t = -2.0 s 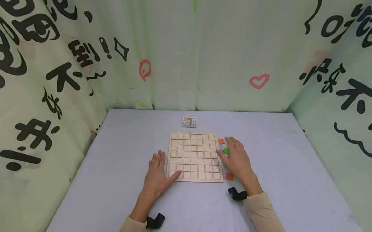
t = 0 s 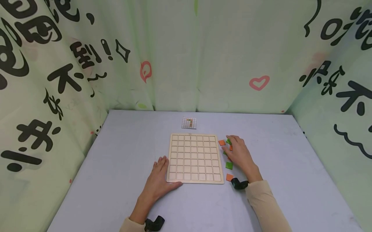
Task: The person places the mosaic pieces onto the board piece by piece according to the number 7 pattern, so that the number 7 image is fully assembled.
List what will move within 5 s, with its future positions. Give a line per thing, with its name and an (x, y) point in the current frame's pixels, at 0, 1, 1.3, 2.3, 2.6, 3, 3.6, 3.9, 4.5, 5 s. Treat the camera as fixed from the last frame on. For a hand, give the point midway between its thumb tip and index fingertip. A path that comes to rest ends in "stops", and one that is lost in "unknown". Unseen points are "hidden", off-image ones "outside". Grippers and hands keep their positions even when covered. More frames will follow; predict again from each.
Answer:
orange square mosaic tile: (222, 143) (222, 143) (222, 143) (222, 143) (222, 143) (222, 144) (221, 142) (221, 142) (218, 140) (215, 140)
right hand: (229, 141) (227, 141) (227, 142) (225, 142) (226, 142) (226, 142) (225, 141) (225, 140) (222, 139) (219, 139)

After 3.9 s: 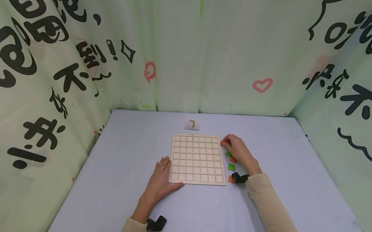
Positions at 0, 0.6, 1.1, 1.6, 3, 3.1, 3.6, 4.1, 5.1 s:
orange square mosaic tile: (223, 143) (221, 142) (218, 141) (213, 141) (201, 141) (199, 142) (195, 143) (192, 144) (189, 145)
right hand: (227, 142) (225, 141) (222, 140) (217, 139) (205, 140) (204, 140) (200, 141) (197, 142) (195, 143)

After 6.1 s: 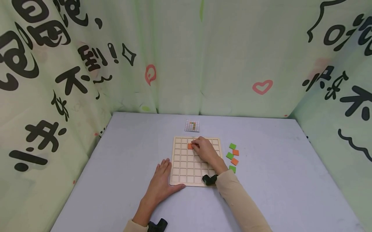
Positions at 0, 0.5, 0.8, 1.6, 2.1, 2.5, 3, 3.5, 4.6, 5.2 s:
right hand: (196, 143) (198, 143) (200, 143) (207, 144) (212, 143) (216, 144) (220, 144) (226, 144) (233, 144) (236, 145)

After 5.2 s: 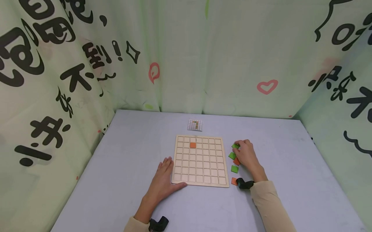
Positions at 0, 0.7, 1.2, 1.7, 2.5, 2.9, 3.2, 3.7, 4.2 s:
green square mosaic tile: (235, 146) (236, 146) (236, 146) (236, 146) (235, 144) (233, 143) (231, 141) (228, 141) (225, 141)
right hand: (238, 145) (240, 144) (240, 145) (240, 144) (240, 143) (238, 141) (237, 141) (234, 140) (230, 140)

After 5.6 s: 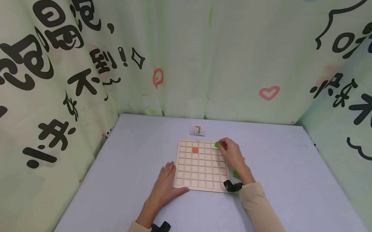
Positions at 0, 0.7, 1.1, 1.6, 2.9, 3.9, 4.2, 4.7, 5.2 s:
green square mosaic tile: (217, 145) (213, 145) (211, 146) (208, 147) (202, 149) stops
right hand: (223, 143) (218, 143) (216, 144) (213, 145) (207, 147) stops

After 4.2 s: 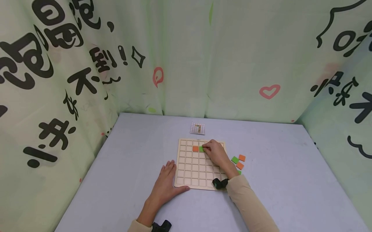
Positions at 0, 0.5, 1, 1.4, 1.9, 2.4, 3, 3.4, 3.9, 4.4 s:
right hand: (207, 147) (208, 147) (209, 147) (211, 147) (215, 148) (221, 150) (228, 151) (233, 151) (239, 152) (243, 154)

